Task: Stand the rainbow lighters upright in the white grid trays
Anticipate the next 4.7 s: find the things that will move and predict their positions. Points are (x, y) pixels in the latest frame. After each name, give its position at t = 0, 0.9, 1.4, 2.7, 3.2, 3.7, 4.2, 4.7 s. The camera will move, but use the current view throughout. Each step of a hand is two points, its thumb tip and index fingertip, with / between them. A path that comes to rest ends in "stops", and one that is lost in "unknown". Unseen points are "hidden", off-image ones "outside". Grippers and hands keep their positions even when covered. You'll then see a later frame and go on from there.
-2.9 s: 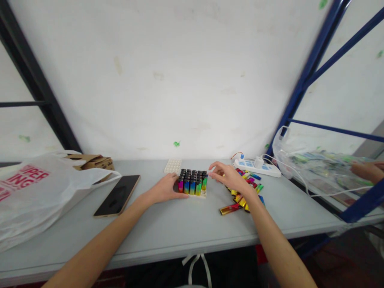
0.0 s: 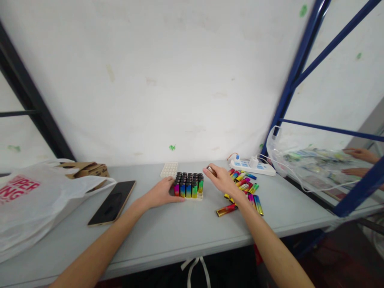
gold rainbow lighter: (212, 171) (201, 189) (201, 189) (201, 189) (201, 189) (201, 189) hidden hidden
red and gold lighter: hidden hidden hidden (212, 166) (209, 174) (209, 174) (201, 188) (200, 191)
right hand: (204, 170)/(210, 177) (203, 185)/(202, 182) (207, 175)/(205, 174) (208, 167)/(208, 170) (207, 166)/(213, 181) (207, 164)/(209, 180) (200, 180)/(202, 181) (198, 187)/(203, 183)

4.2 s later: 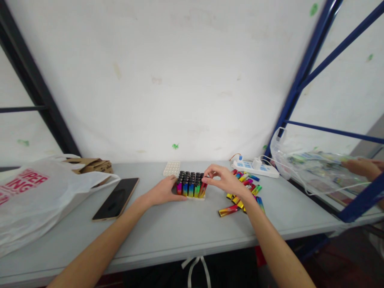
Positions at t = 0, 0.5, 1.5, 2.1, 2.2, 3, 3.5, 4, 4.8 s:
white grid tray filled with lighters: (191, 192) (191, 192) (201, 173) (201, 168) stops
mostly empty white grid tray: (172, 168) (172, 168) (172, 168) (173, 166) (174, 168) (206, 191) stops
red and gold lighter: (204, 187) (203, 190) (212, 170) (211, 164) stops
pink and gold lighter: hidden hidden (229, 176) (223, 181) (223, 181) (226, 167) (221, 166) stops
left hand: (187, 199)/(183, 185) (187, 199)/(182, 186) (198, 179)/(190, 176) (182, 172)/(176, 167) (177, 175)/(171, 171) (194, 202)/(201, 186) (196, 199)/(193, 187) (192, 201)/(189, 188) (192, 201)/(190, 187)
right hand: (203, 180)/(205, 180) (200, 186)/(205, 183) (229, 178)/(225, 176) (225, 183)/(221, 181) (224, 183)/(221, 181) (223, 166)/(221, 166) (217, 162)/(217, 167) (209, 165)/(216, 176) (211, 168)/(216, 176)

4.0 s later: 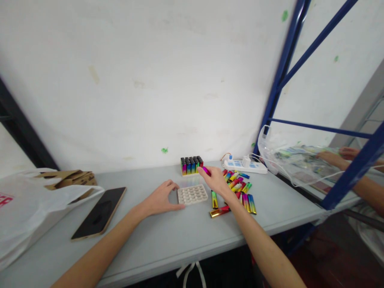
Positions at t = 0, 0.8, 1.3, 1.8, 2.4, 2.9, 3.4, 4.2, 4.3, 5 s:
pink and gold lighter: (206, 170) (207, 171) (195, 180) (188, 180) (181, 184) stops
green and gold lighter: (214, 199) (214, 199) (214, 199) (214, 199) (214, 199) (218, 200) (204, 182) (203, 168) (204, 169) (199, 171)
left hand: (184, 206)/(180, 193) (184, 206)/(182, 191) (187, 203)/(184, 187) (188, 202)/(187, 183) (187, 202)/(185, 188) (184, 202)/(182, 190) (184, 203)/(182, 189) (188, 206)/(186, 193) stops
right hand: (199, 168)/(207, 178) (201, 170)/(206, 178) (193, 176)/(197, 182) (190, 181)/(189, 181) (196, 181)/(195, 177) (211, 196)/(206, 183) (201, 172)/(200, 173) (199, 168)/(203, 175) (198, 167)/(205, 176) (195, 172)/(199, 179)

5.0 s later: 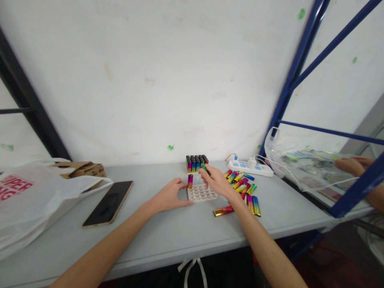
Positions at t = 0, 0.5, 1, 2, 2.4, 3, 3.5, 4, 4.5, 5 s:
green and gold lighter: (205, 170) (194, 184) (190, 184) stops
blue and gold lighter: hidden hidden hidden hidden hidden (224, 187) (220, 185) (210, 177) (204, 173) (206, 175)
right hand: (200, 170)/(204, 178) (194, 183)/(198, 187) (193, 189)/(198, 190) (223, 173)/(223, 174) (218, 186)/(223, 176) (221, 194)/(223, 180) (218, 193)/(219, 181) (208, 175)/(205, 168) (201, 164)/(199, 176) (203, 167)/(208, 181)

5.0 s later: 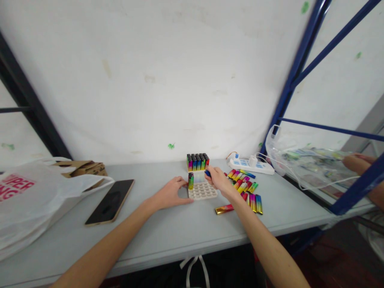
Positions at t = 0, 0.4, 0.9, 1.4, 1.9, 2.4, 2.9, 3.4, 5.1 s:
blue and gold lighter: (208, 173) (202, 175) (193, 184) (191, 185) (191, 185) (191, 185) (191, 185) (191, 185) hidden
red and gold lighter: hidden hidden (223, 176) (223, 176) (217, 181) (216, 180) (213, 169) (210, 166) (193, 190)
right hand: (204, 165)/(209, 179) (197, 171)/(197, 177) (191, 181)/(191, 178) (196, 181)/(199, 185) (217, 179)/(217, 178) (219, 180)/(219, 179) (212, 168)/(212, 170) (204, 163)/(205, 172) (191, 188)/(196, 192)

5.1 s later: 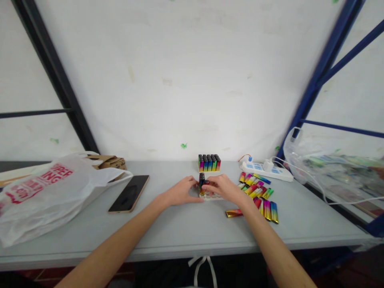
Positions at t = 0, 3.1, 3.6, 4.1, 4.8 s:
blue and gold lighter: hidden hidden (254, 175) (245, 162) (221, 172)
right hand: (202, 187)/(207, 192) (270, 167)/(264, 164) (256, 174)/(254, 174) (244, 154)/(240, 152) (218, 167)/(224, 176)

